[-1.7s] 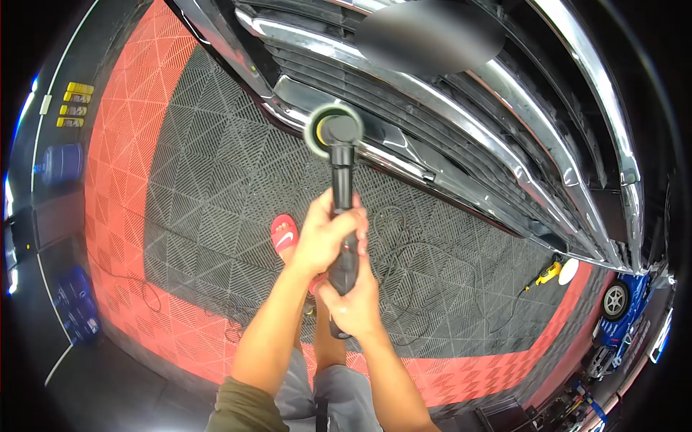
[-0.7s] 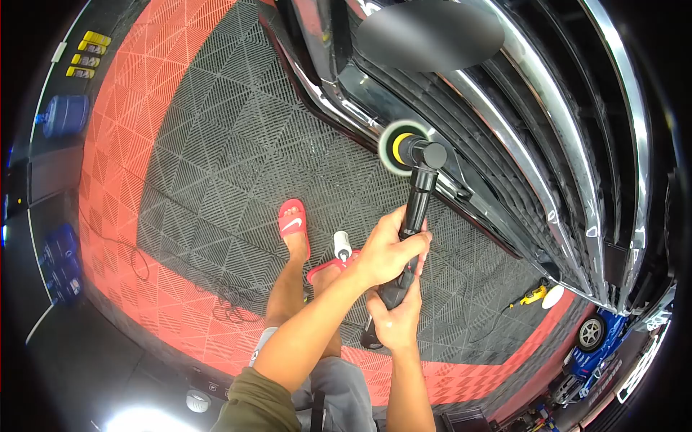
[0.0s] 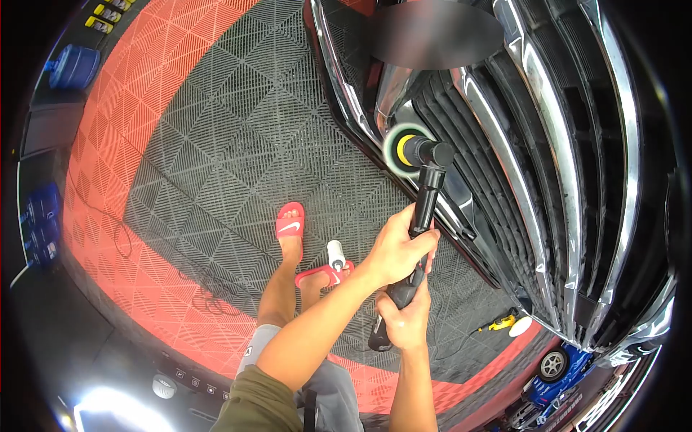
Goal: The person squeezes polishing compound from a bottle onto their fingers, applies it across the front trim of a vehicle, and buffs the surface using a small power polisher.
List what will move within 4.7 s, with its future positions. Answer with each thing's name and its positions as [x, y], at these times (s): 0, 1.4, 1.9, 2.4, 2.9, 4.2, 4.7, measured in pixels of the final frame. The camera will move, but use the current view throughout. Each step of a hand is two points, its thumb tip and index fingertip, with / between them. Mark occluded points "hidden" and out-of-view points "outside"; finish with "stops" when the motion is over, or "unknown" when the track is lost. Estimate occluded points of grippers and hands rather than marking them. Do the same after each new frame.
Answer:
small black power polisher: [422, 221] [409, 224] [422, 245] [417, 251] [404, 238] [392, 272] [399, 251]
left hand: [437, 235]/[430, 228] [431, 237]/[428, 229] [436, 263]/[432, 253] [433, 263]/[430, 252] [426, 233]/[422, 227] [417, 291]/[414, 281] [423, 263]/[419, 253]
right hand: [381, 291]/[399, 262] [370, 291]/[405, 252] [373, 301]/[404, 272] [371, 301]/[401, 274] [376, 292]/[401, 261] [356, 328]/[391, 296] [355, 302]/[384, 273]

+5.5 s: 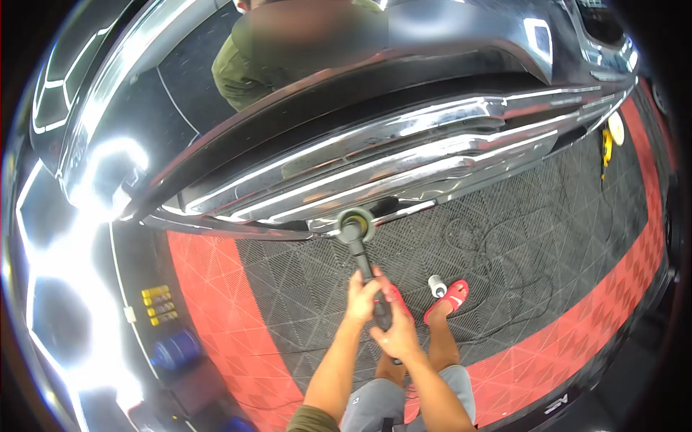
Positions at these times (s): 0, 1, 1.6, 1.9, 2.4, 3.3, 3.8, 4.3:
small black power polisher: [370, 281] [379, 282] [407, 276] [398, 278] [380, 278] [352, 279] [359, 270] [388, 269]
left hand: [383, 277]/[378, 270] [396, 277]/[389, 272] [421, 269]/[415, 263] [414, 268]/[409, 262] [391, 267]/[387, 262] [354, 266]/[349, 264] [362, 260]/[358, 258] [395, 261]/[390, 258]
right hand: [373, 326]/[387, 295] [386, 323]/[401, 295] [407, 317]/[423, 287] [407, 324]/[419, 291] [386, 324]/[396, 294] [371, 322]/[369, 291] [382, 318]/[380, 288] [404, 316]/[406, 286]

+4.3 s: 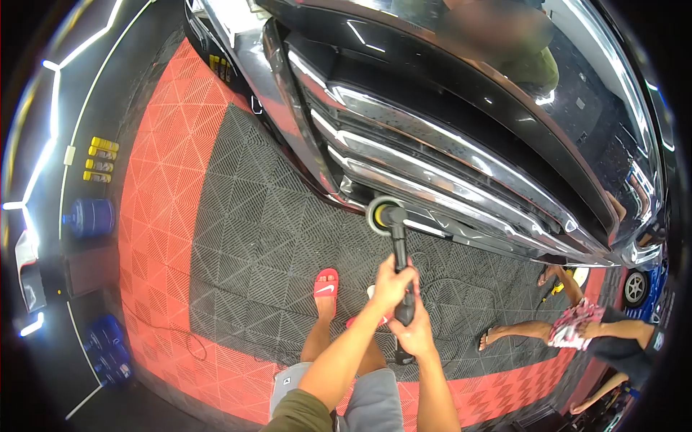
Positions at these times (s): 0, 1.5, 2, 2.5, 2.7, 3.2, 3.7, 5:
small black power polisher: [401, 270] hidden hidden hidden [392, 423] [457, 405] [453, 323] [388, 254]

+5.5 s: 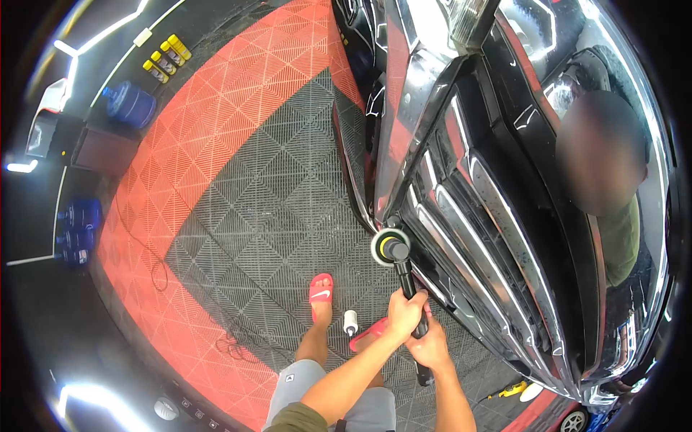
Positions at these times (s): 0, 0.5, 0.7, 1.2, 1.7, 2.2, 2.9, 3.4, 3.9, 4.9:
small black power polisher: [409, 294] [419, 288] [426, 304] [429, 309] [439, 324] [438, 326] [415, 320] [415, 331] [420, 335] [396, 316]
left hand: [423, 290]/[425, 298] [433, 284]/[435, 291] [438, 297]/[440, 303] [441, 307]/[441, 312] [450, 325]/[450, 330] [448, 329]/[448, 332] [428, 323]/[425, 327] [428, 334]/[425, 337] [429, 341]/[427, 344] [412, 325]/[411, 322]
right hand: [402, 330]/[420, 308] [418, 324]/[430, 299] [422, 336]/[435, 309] [421, 340]/[435, 317] [426, 354]/[439, 337] [423, 356]/[438, 338] [397, 346]/[414, 331] [390, 352]/[406, 345] [396, 356]/[417, 346] [375, 340]/[396, 328]

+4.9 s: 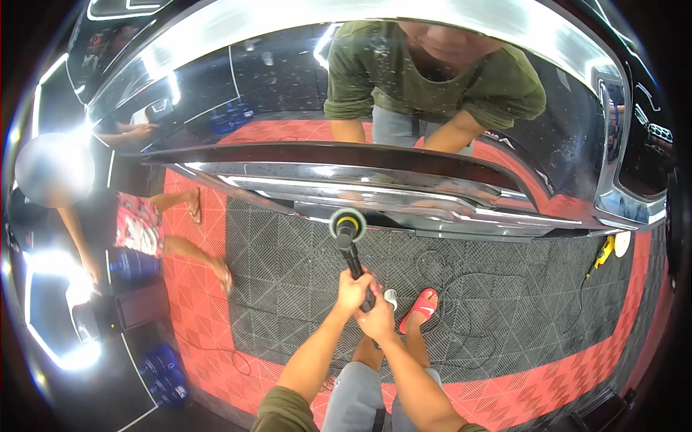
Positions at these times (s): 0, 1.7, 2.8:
small black power polisher: [357, 274] [483, 386] hidden
left hand: [373, 274]/[370, 272] [275, 260]/[278, 255] [487, 375]/[482, 390]
right hand: [356, 306]/[375, 284] [471, 388]/[474, 389] [444, 411]/[462, 381]

